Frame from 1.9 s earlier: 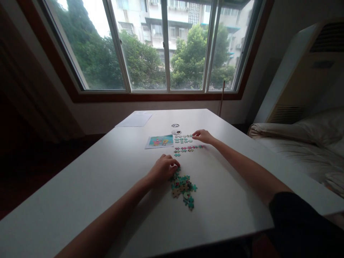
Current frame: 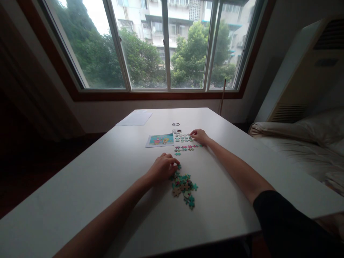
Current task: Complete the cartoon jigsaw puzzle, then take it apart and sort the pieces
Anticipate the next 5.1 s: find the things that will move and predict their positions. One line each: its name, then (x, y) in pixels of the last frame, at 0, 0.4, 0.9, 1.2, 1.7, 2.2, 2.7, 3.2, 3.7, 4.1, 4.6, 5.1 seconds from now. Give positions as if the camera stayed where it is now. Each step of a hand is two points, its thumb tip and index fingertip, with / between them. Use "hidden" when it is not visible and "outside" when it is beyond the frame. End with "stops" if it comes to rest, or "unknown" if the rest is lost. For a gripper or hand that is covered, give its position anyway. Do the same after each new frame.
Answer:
green jigsaw piece: (179, 167) (179, 167) (179, 167) (183, 165) (187, 162) (193, 149) (198, 144) (193, 156) (188, 154) stops
left hand: (176, 167)/(180, 166) (176, 167)/(179, 166) (175, 169)/(177, 167) (182, 165)/(181, 164) (186, 163)/(183, 162) (179, 162)/(177, 161) (178, 164)/(177, 164) (176, 163)/(176, 164) (176, 163)/(177, 164) (176, 162)/(176, 163) (176, 177)/(179, 174) (178, 178)/(179, 175)
right hand: (191, 136)/(191, 135) (191, 135)/(191, 135) (189, 152)/(187, 153) (190, 165)/(189, 164) (191, 163)/(190, 162) (198, 150)/(197, 150) (202, 145)/(201, 145) (198, 154)/(196, 155) (192, 163)/(188, 158) (191, 162)/(186, 158) (192, 161)/(188, 158) (192, 166)/(189, 166)

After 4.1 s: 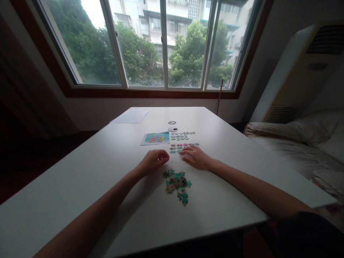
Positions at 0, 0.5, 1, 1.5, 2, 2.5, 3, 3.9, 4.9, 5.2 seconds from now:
teal patterned jigsaw piece: (166, 174) (166, 174) (168, 171) (175, 161) (177, 163) (190, 142) (191, 144) (192, 148) (192, 148) hidden
left hand: (168, 159)/(169, 160) (167, 173)/(171, 171) (169, 174)/(171, 172) (175, 163)/(172, 163) (177, 164)/(175, 163) (165, 161)/(166, 162) (165, 164)/(166, 165) (165, 164)/(166, 166) (166, 176)/(167, 174) (168, 172)/(166, 171)
right hand: (183, 159)/(179, 155) (184, 158)/(180, 155) (184, 163)/(181, 163) (182, 165)/(179, 162) (181, 165)/(181, 163) (195, 145)/(194, 144) (196, 144)/(195, 145) (194, 150)/(192, 150) (194, 149)/(193, 149) (189, 154)/(188, 155)

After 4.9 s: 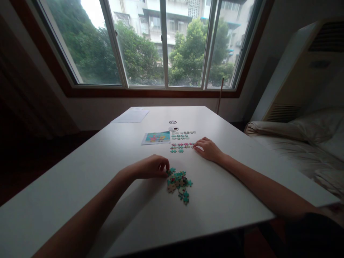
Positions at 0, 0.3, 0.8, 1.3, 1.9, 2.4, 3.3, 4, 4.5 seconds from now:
teal jigsaw piece: (168, 173) (168, 170) (177, 161) (179, 163) (193, 141) (193, 141) (188, 151) stops
left hand: (167, 176)/(168, 173) (169, 171)/(167, 170) (177, 162)/(174, 161) (179, 163)/(176, 162) (168, 161)/(169, 162) (169, 164)/(170, 166) (169, 164)/(171, 166) (171, 172)/(175, 169) (171, 169)/(172, 168)
right hand: (196, 149)/(194, 148) (191, 154)/(189, 154) (183, 165)/(181, 162) (183, 164)/(182, 163) (198, 144)/(197, 142) (198, 144)/(197, 142) (191, 153)/(189, 152) (190, 154)/(186, 152) (188, 156)/(186, 157)

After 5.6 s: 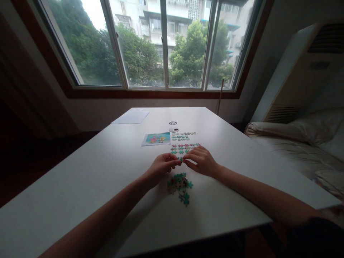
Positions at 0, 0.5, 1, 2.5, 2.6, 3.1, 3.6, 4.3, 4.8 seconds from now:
green jigsaw piece: (181, 159) (192, 144) (193, 143) (191, 138) stops
teal and pink jigsaw piece: hidden hidden hidden (174, 176) (175, 174) (178, 158) (181, 162) stops
left hand: (181, 162)/(178, 161) (177, 169)/(176, 167) (175, 186)/(176, 179) (172, 178)/(176, 177) (173, 176)/(176, 175) (179, 162)/(179, 158) (181, 166)/(182, 165) (181, 167)/(181, 166) (180, 165)/(178, 166)
right hand: (186, 162)/(184, 160) (196, 146)/(195, 145) (198, 145)/(197, 144) (192, 139)/(191, 138) (192, 138)/(191, 138) (188, 153)/(186, 154) (186, 162)/(183, 159) (187, 164)/(185, 164) (187, 164)/(186, 162)

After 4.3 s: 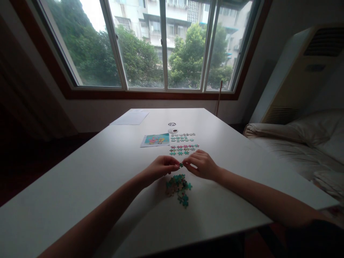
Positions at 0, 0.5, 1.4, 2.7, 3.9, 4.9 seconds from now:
teal and pink jigsaw piece: (181, 165) (181, 163) (195, 142) (202, 146) stops
left hand: (180, 168)/(180, 167) (179, 166)/(177, 167) (177, 164)/(176, 165) (175, 167)/(175, 168) (176, 167)/(176, 168) (182, 183)/(185, 180)
right hand: (187, 165)/(184, 165) (187, 165)/(185, 163) (199, 144)/(198, 143) (205, 146)/(205, 146) (205, 146)/(203, 146) (193, 157)/(191, 158)

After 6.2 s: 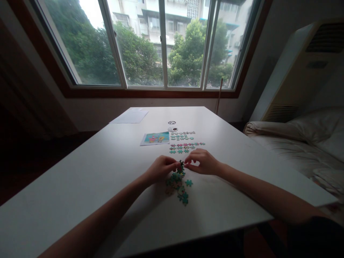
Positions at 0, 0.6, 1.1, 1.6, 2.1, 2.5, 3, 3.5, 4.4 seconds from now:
dark green jigsaw piece: (182, 164) (181, 161) (182, 161) (191, 143) (191, 144) (189, 146) (199, 132) stops
green and yellow jigsaw piece: hidden (182, 171) (182, 171) (182, 171) (179, 169) (174, 169) (173, 168) stops
left hand: (181, 164)/(179, 171) (180, 163)/(178, 167) (180, 162)/(179, 166) (175, 166)/(182, 166) (174, 169)/(181, 169) (174, 168)/(173, 169) (174, 167)/(174, 168) (171, 166)/(174, 166) (167, 164)/(172, 166)
right hand: (186, 167)/(186, 165) (187, 162)/(186, 162) (187, 163)/(186, 161) (196, 146)/(195, 145) (196, 146)/(195, 145) (194, 146)/(193, 146) (201, 133)/(200, 133) (199, 133)/(198, 133) (196, 131)/(196, 132)

